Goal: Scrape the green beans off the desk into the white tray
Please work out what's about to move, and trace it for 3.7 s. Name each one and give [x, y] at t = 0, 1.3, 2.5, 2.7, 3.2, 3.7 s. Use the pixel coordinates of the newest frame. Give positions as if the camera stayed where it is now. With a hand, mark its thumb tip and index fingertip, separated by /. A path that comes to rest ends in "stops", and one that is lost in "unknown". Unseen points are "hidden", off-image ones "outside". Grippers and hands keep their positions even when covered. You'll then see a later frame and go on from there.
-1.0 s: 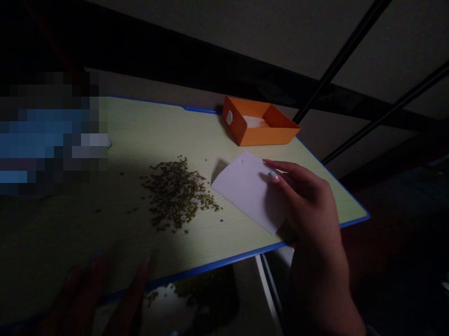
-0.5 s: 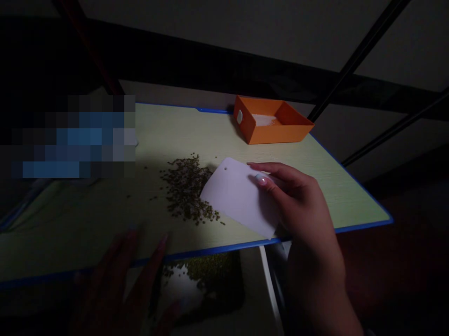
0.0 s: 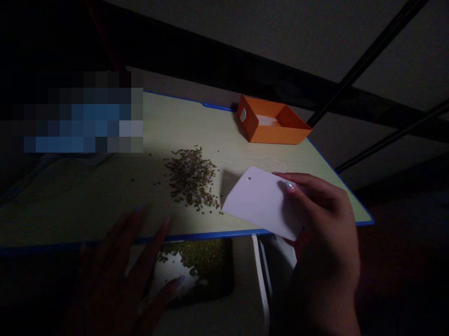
white plastic scraper: [264, 202] [242, 198] [237, 200] [238, 199] [238, 198] [223, 200]
left hand: [175, 277]/[166, 230] [173, 290]/[163, 237] [161, 277]/[164, 235] [160, 279]/[162, 237] [176, 289]/[164, 237] [166, 283]/[150, 237]
right hand: [282, 185]/[279, 179] [261, 180]/[260, 173] [256, 181]/[254, 174] [259, 181]/[257, 173] [260, 180]/[257, 172] [244, 182]/[239, 175]

